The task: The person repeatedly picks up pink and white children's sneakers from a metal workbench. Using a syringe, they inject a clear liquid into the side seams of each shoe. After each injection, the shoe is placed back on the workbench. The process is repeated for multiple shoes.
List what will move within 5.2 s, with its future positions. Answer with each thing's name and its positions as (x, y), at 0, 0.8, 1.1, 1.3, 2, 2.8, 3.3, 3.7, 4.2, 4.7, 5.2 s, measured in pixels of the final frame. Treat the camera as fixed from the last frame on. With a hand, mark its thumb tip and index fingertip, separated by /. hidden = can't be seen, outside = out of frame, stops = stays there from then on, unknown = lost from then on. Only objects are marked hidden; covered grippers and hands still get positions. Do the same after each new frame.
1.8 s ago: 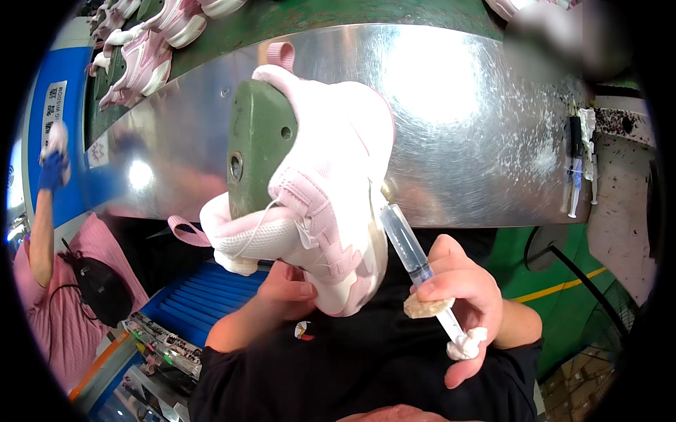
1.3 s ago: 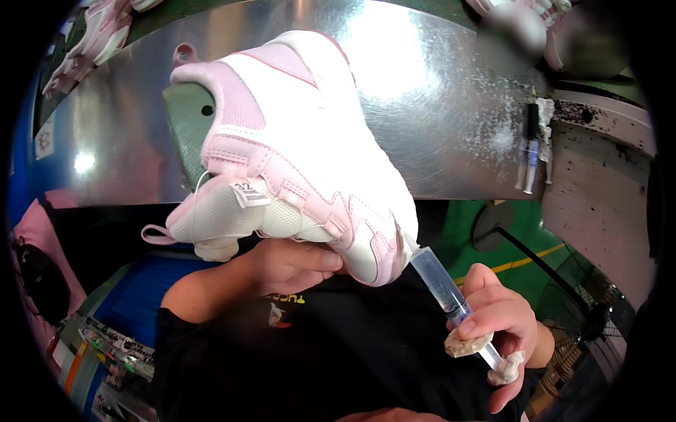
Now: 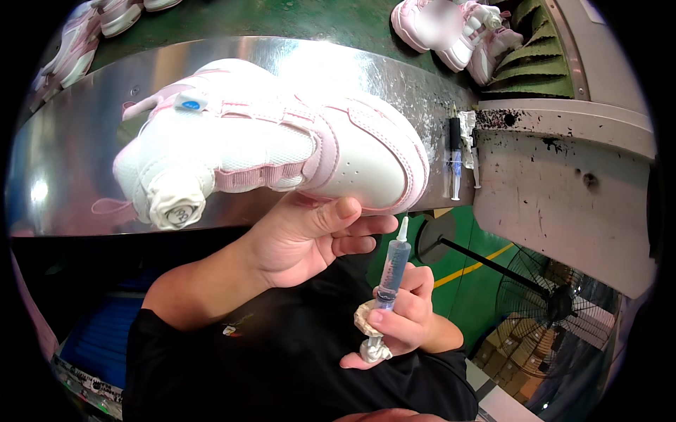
clear syringe with padded plunger: (390, 283) (407, 169) (403, 158) (403, 152) (405, 179) (426, 209) (445, 173) (405, 150) (411, 150) (400, 175) (383, 199)
pink and white sneaker: (280, 142) (223, 160) outside outside (393, 4) stops
pink and white sneaker: hidden outside outside outside outside (250, 92) (245, 146) (238, 162) (236, 158) (237, 148) (242, 141)
left hand: (346, 200)/(380, 187) (192, 256)/(197, 194) outside/(354, 6) (374, 8)/(366, 22) outside (244, 12)/(237, 16) (214, 117)/(249, 24) (219, 162)/(258, 39) (220, 142)/(247, 23) (204, 116)/(238, 27) (200, 95)/(232, 24)
right hand: (345, 356)/(368, 313) (361, 219)/(402, 168) (360, 212)/(401, 161) (361, 213)/(400, 162) (363, 246)/(400, 190) (413, 288)/(425, 211) (572, 298)/(513, 203) (584, 276)/(487, 176) (574, 284)/(478, 176) (541, 296)/(453, 199) (503, 306)/(422, 222)

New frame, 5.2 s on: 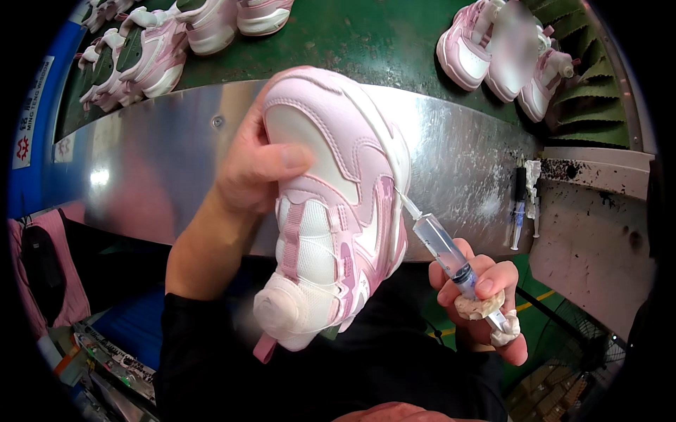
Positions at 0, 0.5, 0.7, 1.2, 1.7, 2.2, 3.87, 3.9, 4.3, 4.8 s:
clear syringe with padded plunger: (452, 264) (434, 294) (434, 297) (429, 305) (430, 306) (423, 305) (400, 334) (401, 337) (446, 360) (459, 352)
pink and white sneaker: (336, 200) (328, 205) (323, 206) (320, 211) (320, 212) (321, 209) (291, 235) (292, 236) (321, 239) (345, 235)
left hand: (299, 157)/(322, 78) (274, 126)/(303, 105) (268, 111)/(289, 107) (267, 94)/(311, 88) (271, 93)/(320, 93) (271, 98)/(319, 104) (304, 326)/(326, 274) (308, 325)/(332, 276) (361, 311)/(390, 284) (401, 288)/(423, 269)
right hand: (529, 364)/(479, 291) (508, 370)/(457, 315) (507, 369)/(456, 317) (490, 376)/(448, 325) (493, 367)/(450, 322) (477, 373)/(438, 324) (438, 418)/(405, 356) outside/(409, 361) outside/(445, 388) outside/(447, 380)

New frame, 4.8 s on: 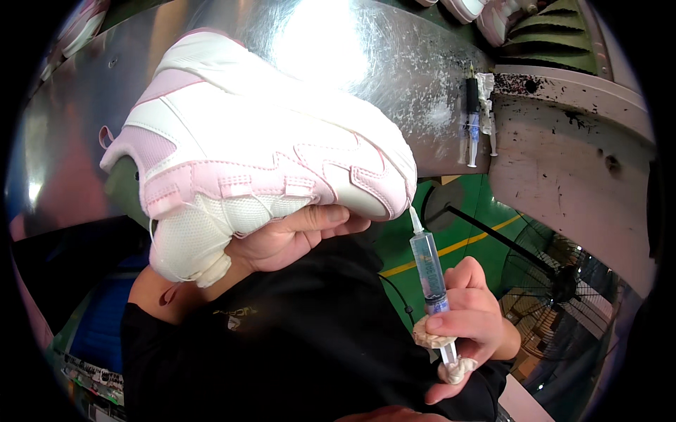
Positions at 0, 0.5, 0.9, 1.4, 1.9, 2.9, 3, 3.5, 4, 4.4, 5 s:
clear syringe with padded plunger: (433, 287) (409, 273) (429, 270) (431, 172) (409, 187) (467, 125) (474, 122) (435, 151) (441, 166) (430, 164) (441, 182)
pink and white sneaker: (259, 153) (258, 115) (254, 110) (155, 136) (165, 121) (157, 120) (166, 131) outside outside stops
pink and white sneaker: hidden hidden hidden hidden hidden outside outside outside outside outside (213, 51)
left hand: (340, 210)/(365, 183) (353, 178)/(394, 163) (351, 185)/(382, 161) (58, 139)/(83, 107) (72, 94)/(99, 58) (72, 106)/(97, 64) (72, 140)/(96, 97) outside unknown
right hand: (426, 401)/(426, 326) (362, 353)/(384, 310) (370, 348)/(408, 306) (417, 268)/(433, 181) (526, 278)/(450, 204) (544, 279)/(506, 146) (516, 269)/(490, 133) (410, 243)/(436, 165) (446, 219)/(446, 186) (433, 232)/(435, 188) (416, 250)/(440, 187)

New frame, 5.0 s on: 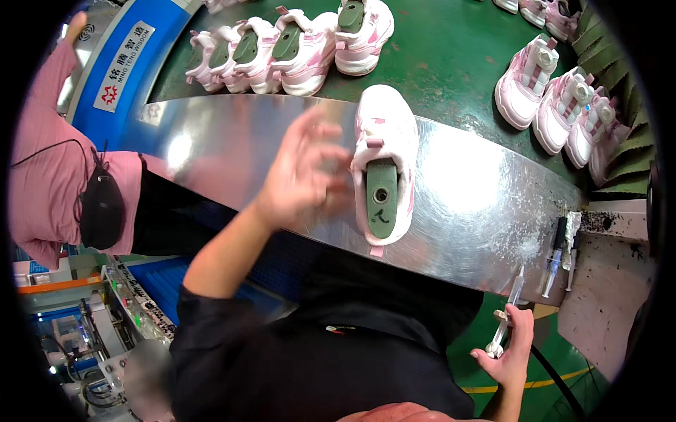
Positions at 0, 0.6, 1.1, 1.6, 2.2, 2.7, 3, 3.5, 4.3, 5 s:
clear syringe with padded plunger: (511, 303) (525, 273) (484, 231) (487, 227) (482, 241) (471, 256) (460, 278) (453, 294) (451, 303) (444, 305)
pink and white sneaker: (383, 164) (400, 194) (394, 212) (395, 210) (386, 197) (383, 189) (378, 185) (378, 192) (376, 194) (375, 196)
left hand: (339, 182)/(329, 108) (384, 152)/(401, 96) (369, 202)/(400, 121) (369, 195)/(400, 116) (360, 161)/(383, 99) (355, 145)/(380, 102) (344, 128)/(375, 102) (342, 113)/(374, 106) unknown
right hand: (470, 352)/(509, 307) (556, 401)/(541, 292) (595, 355)/(520, 251) (591, 352)/(520, 252) (556, 361)/(504, 261) (533, 366)/(487, 278) (519, 377)/(475, 295) (496, 387)/(462, 313) (502, 377)/(466, 318) (474, 389)/(450, 324)

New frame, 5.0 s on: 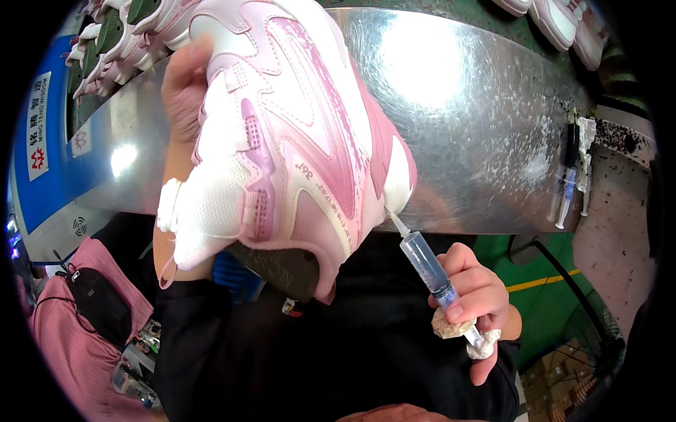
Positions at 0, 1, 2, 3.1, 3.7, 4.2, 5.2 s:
clear syringe with padded plunger: (435, 280) (394, 245) (456, 358) (466, 334) (517, 312) (517, 171) (518, 172)
pink and white sneaker: (294, 148) (269, 189) (313, 202) (370, 169) (345, 172) outside hidden
left hand: (198, 44)/(253, 29) (229, 277)/(244, 232) (352, 297)/(387, 269) (440, 256)/(479, 236) (390, 272)/(428, 230) outside outside
right hand: (481, 384)/(445, 314) (418, 369)/(398, 278) outside/(448, 405) (402, 384)/(429, 362) (427, 356)/(495, 332) (453, 247)/(504, 189) (454, 244)/(512, 187)

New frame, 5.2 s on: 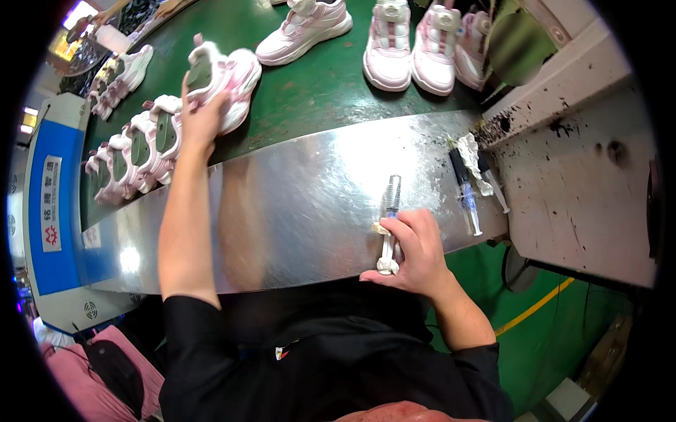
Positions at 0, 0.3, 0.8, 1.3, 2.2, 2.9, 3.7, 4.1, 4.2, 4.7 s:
clear syringe with padded plunger: (391, 211) (382, 224) (399, 248) (365, 257) (290, 250) (319, 256) (350, 288) (352, 295) (353, 297) (356, 301)
pink and white sneaker: (224, 84) (207, 206) (214, 213) (243, 241) (234, 254) (234, 241) (251, 237) (252, 243) stops
left hand: (222, 97)/(203, 89) (189, 247)/(172, 227) (182, 181)/(187, 162) (219, 224)/(223, 164) (222, 258)/(222, 180) (214, 227)/(213, 163) (201, 194)/(221, 178) (197, 188)/(219, 167) (197, 186)/(218, 165) (189, 176)/(214, 158)
right hand: (365, 276)/(385, 223) (363, 292)/(379, 235) (378, 302)/(393, 244) (459, 385)/(378, 278) (377, 384)/(281, 276) (408, 365)/(317, 278) (433, 354)/(355, 302) (426, 358)/(357, 310) (425, 359)/(357, 311) (427, 355)/(362, 314)

